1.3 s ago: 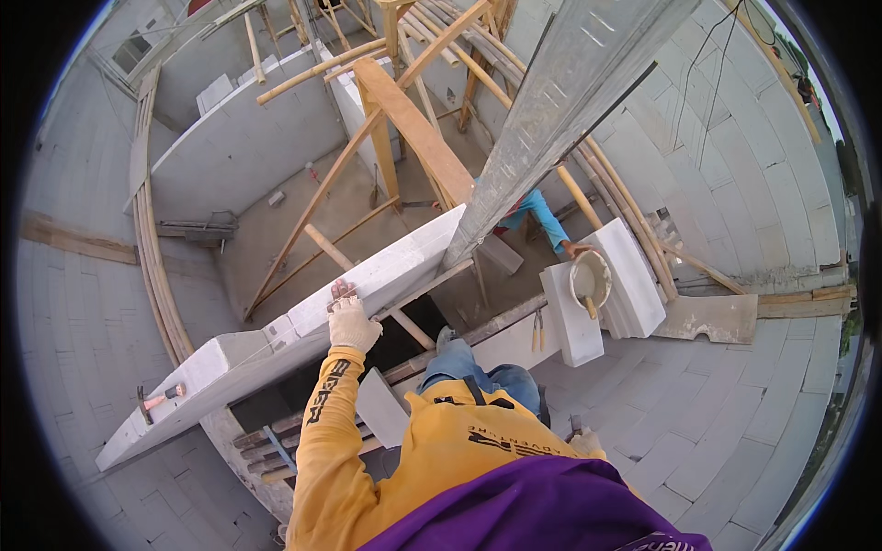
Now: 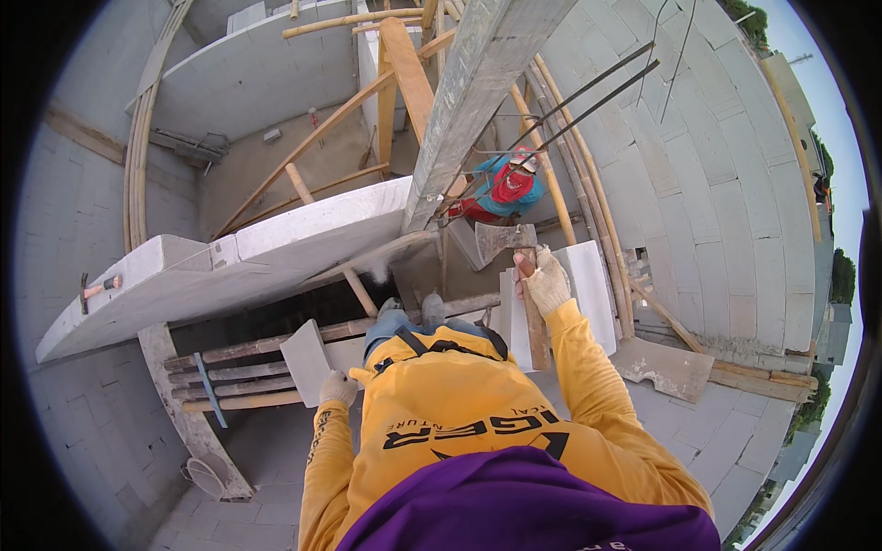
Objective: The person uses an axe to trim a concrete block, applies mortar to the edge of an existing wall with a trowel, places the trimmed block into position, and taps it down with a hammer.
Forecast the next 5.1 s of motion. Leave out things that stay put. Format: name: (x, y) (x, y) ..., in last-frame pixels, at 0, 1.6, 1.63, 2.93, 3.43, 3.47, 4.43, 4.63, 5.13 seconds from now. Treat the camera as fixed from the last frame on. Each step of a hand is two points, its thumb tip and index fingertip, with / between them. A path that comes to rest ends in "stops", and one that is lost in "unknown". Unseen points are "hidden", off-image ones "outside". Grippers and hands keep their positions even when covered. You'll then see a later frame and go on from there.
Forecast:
axe with wooden handle: (524, 269) (440, 167) (439, 166) (447, 172) (453, 185) (455, 183) (451, 164) (448, 177) (453, 168)
left hand: (349, 384)/(339, 377) (374, 438)/(375, 433) (373, 438)/(375, 432) (352, 234)/(330, 196) (354, 232)/(339, 196) (353, 232)/(339, 196) (347, 231)/(337, 198) stops
right hand: (516, 255)/(520, 259) (459, 188)/(452, 177) (460, 190)/(453, 180) (472, 201)/(457, 176) (482, 216)/(464, 197) (481, 216)/(464, 196) (456, 201)/(459, 189) (464, 202)/(465, 194) (460, 203)/(458, 196)

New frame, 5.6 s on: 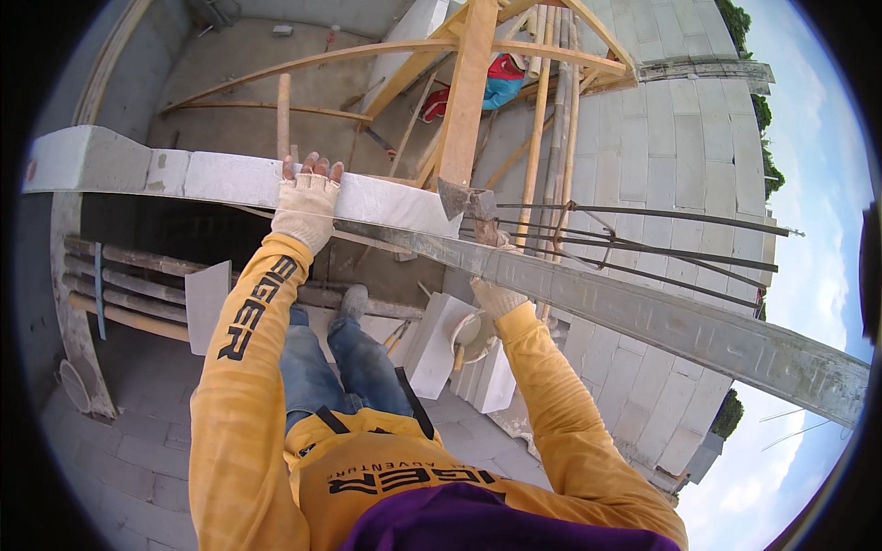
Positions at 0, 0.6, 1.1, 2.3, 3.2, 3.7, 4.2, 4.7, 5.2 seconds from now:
axe with wooden handle: (480, 215) (484, 217) (487, 219) (483, 239) (472, 226) (480, 213) (475, 207) (472, 214) (478, 223)
right hand: (468, 261)/(473, 244) (469, 271)/(475, 252) (471, 272)/(477, 253) (469, 280)/(475, 256) (467, 276)/(463, 250) (458, 259)/(471, 234) (463, 242)/(478, 224) (469, 258)/(471, 244) (474, 271)/(476, 251)

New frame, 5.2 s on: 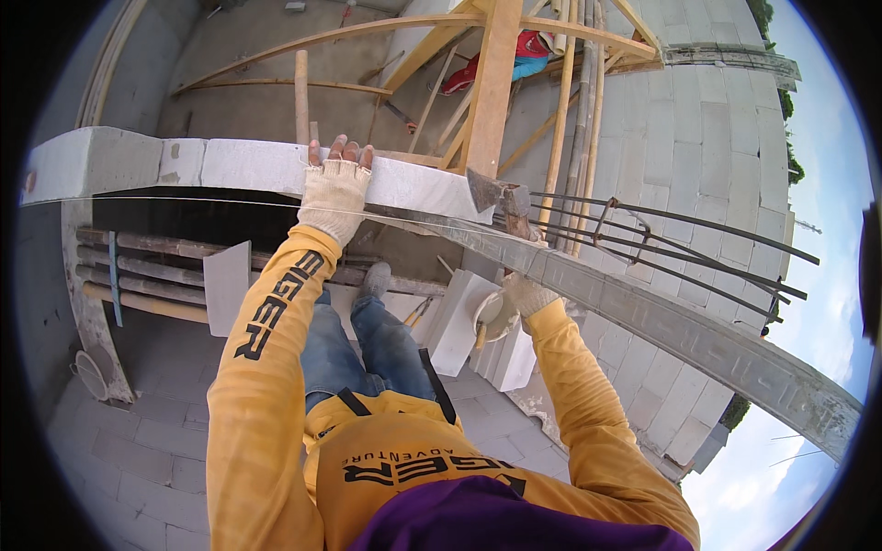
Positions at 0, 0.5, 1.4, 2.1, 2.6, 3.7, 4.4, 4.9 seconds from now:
axe with wooden handle: (511, 211) (514, 203) (526, 210) (508, 334) (478, 362) (347, 223) (309, 199) (346, 187)
right hand: (506, 259)/(508, 239) (506, 243)/(513, 232) (503, 254)/(515, 239) (493, 345)/(504, 341) (461, 370)/(467, 369) (322, 258)/(342, 247) (316, 235)/(332, 220) (339, 222)/(359, 212)

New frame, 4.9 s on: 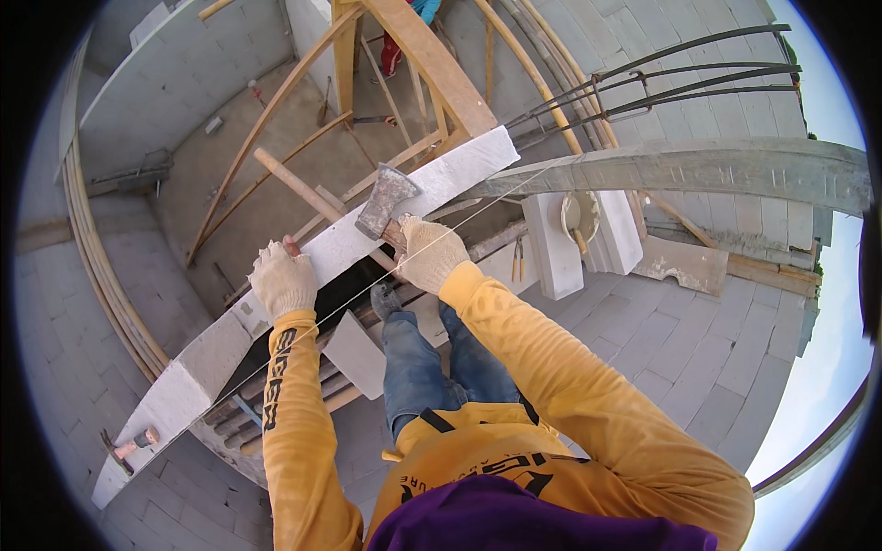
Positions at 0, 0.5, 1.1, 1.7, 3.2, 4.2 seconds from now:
axe with wooden handle: (391, 223) (423, 197) (401, 204) (439, 195) (436, 179) (448, 172)
right hand: (408, 251)/(416, 232) (417, 236)/(427, 218) (408, 238)/(420, 220) (441, 232)/(463, 221) (448, 229)/(459, 214) (446, 222)/(458, 209)

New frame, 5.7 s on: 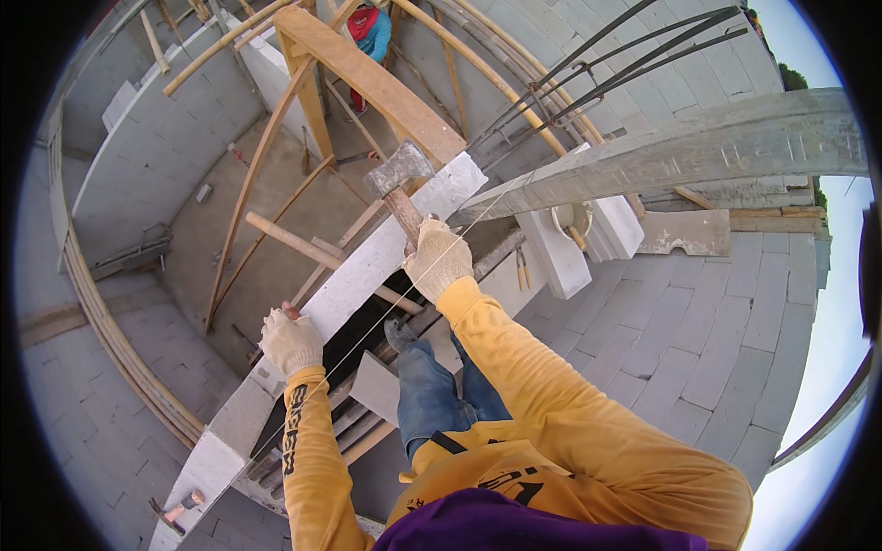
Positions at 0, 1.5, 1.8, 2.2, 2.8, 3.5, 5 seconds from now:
axe with wooden handle: (402, 196) (418, 180) (417, 174) (411, 175) (430, 189) (374, 272) (387, 255)
right hand: (410, 249)/(427, 232) (417, 231)/(434, 221) (416, 223)/(434, 217) (415, 223)/(434, 218) (428, 243)/(445, 235) (418, 309)/(422, 287) (419, 298)/(421, 280)

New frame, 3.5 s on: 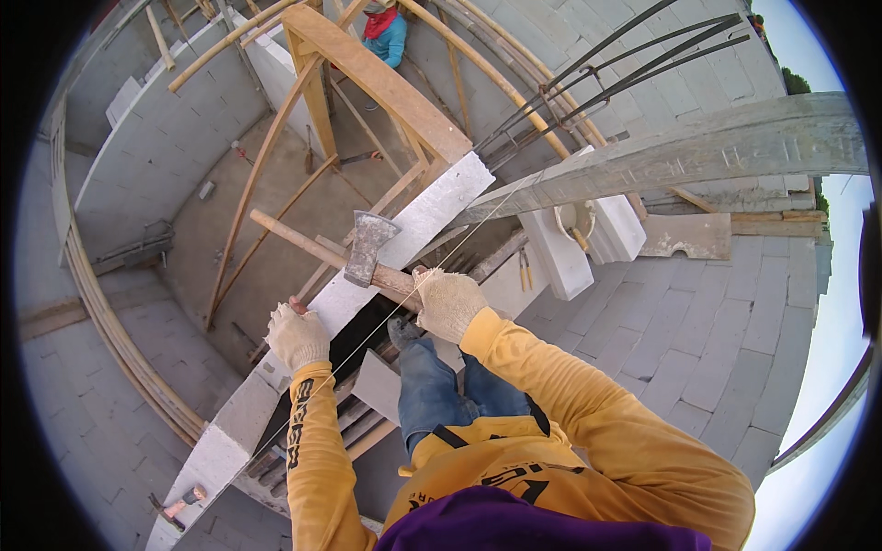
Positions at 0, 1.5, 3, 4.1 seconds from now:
axe with wooden handle: (380, 269) (394, 252) (410, 262) (423, 249)
right hand: (424, 306)/(428, 284) (425, 295)/(427, 277) (440, 310)/(446, 283) (442, 302)/(451, 275)

